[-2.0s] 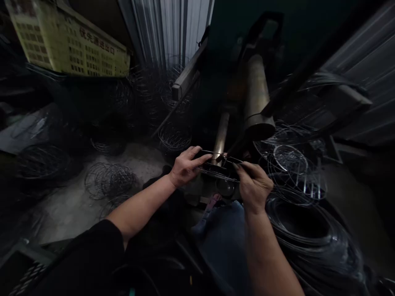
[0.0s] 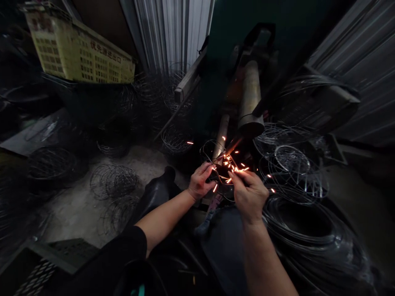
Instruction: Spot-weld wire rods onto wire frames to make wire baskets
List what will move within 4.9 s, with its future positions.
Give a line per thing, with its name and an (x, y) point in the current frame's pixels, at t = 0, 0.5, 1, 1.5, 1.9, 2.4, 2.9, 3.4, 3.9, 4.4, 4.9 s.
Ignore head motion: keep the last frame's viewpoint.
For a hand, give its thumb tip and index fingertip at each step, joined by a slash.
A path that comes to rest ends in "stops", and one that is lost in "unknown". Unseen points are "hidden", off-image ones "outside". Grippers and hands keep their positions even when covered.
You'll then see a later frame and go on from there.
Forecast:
left hand: (215, 179)/(215, 167) (213, 180)/(208, 163) (218, 179)/(211, 160) (214, 178)/(207, 161) (214, 171)/(211, 160) (214, 172)/(211, 169) (211, 165)/(210, 166) (207, 161)/(209, 169) (207, 158)/(213, 170) (215, 186)/(213, 166) (215, 179)/(209, 160)
right hand: (232, 172)/(233, 174) (233, 187)/(231, 186) (237, 175)/(236, 176) (236, 187)/(233, 185) (233, 170)/(231, 171) (238, 191)/(237, 189) (233, 171)/(231, 173) (232, 180)/(230, 180) (232, 170)/(230, 172) (237, 197)/(237, 195) (233, 173)/(228, 173)

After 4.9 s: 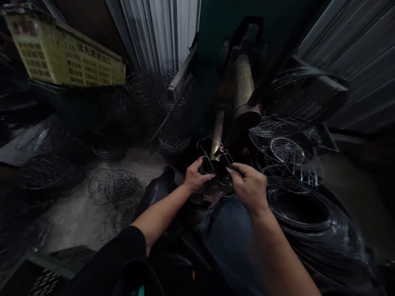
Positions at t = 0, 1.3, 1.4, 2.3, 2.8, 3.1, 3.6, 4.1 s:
round wire basket frame: (215, 163) (216, 164) (216, 164) (216, 163) (215, 163) (215, 163) (216, 167) (209, 176)
left hand: (214, 175)/(207, 157) (213, 172)/(209, 166) (212, 172)/(209, 165) (214, 170)/(211, 163) (209, 162)/(207, 166) (210, 160)/(208, 166) (211, 162)/(208, 167) (217, 181)/(206, 172)
right hand: (231, 168)/(227, 168) (229, 173)/(229, 173) (230, 174)/(229, 173) (232, 171)/(232, 168) (230, 171)/(232, 168) (230, 166)/(232, 164) (230, 187)/(232, 180) (206, 214)/(211, 194)

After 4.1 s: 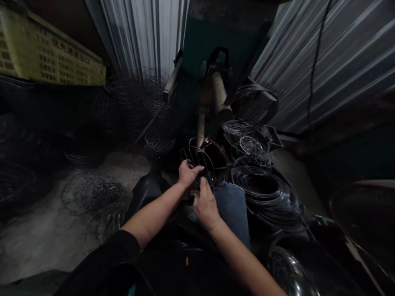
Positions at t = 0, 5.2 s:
left hand: (205, 167)/(195, 162) (175, 198)/(180, 177)
right hand: (199, 194)/(201, 179) (210, 201)/(219, 190)

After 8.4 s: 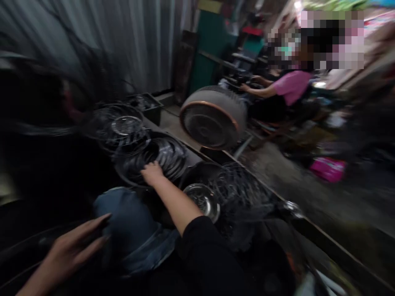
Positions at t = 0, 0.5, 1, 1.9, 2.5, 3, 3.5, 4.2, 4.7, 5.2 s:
round wire basket frame: hidden (28, 281) (28, 281) (28, 281) (28, 281) (28, 281) (22, 279) (3, 245) (14, 223) (7, 216)
thin wire ring: hidden hidden hidden (176, 175) (184, 175) (82, 257) outside outside outside outside
left hand: (107, 233)/(112, 215) (97, 239)/(105, 218) (108, 241)/(119, 219) (159, 225)/(164, 216) (155, 239)/(163, 233) outside outside outside outside outside
right hand: (146, 174)/(145, 174) (148, 174)/(147, 176) (158, 176)/(157, 179) (176, 175)/(175, 173) unknown

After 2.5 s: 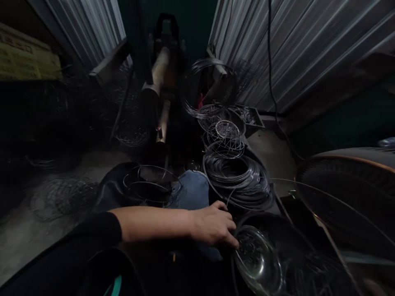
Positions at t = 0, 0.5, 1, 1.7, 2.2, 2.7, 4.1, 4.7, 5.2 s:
round wire basket frame: (150, 186) (150, 186) (147, 180) (155, 159) (161, 151) (161, 145) (162, 144) (170, 151) (161, 149)
thin wire ring: (302, 226) (177, 201) (146, 194) (152, 158) (158, 151) (158, 145) (160, 144) (171, 149) (161, 147)
left hand: (225, 243)/(233, 247) (147, 234)/(150, 236) (133, 196)/(133, 172) (139, 162)/(144, 154) (142, 155)/(148, 149) (144, 149)/(147, 144) (143, 148)/(139, 135) (169, 167)/(166, 151) (162, 155)/(156, 143)

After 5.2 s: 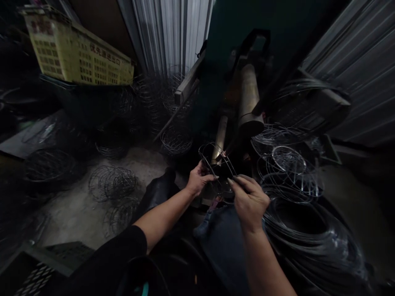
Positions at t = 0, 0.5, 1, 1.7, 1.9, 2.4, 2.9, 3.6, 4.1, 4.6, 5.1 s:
left hand: (218, 177)/(210, 160) (219, 172)/(212, 161) (216, 174)/(212, 166) (213, 166)/(210, 167) (212, 166)/(210, 168) (207, 159)/(211, 169) unknown
right hand: (232, 179)/(232, 179) (231, 172)/(231, 173) (235, 190)/(237, 187) (232, 170)/(230, 171) (233, 188)/(235, 186) (231, 170)/(227, 171) (230, 167)/(227, 169) (233, 198)/(233, 196) (231, 171)/(228, 172) (232, 194)/(234, 191) (232, 175)/(229, 176)

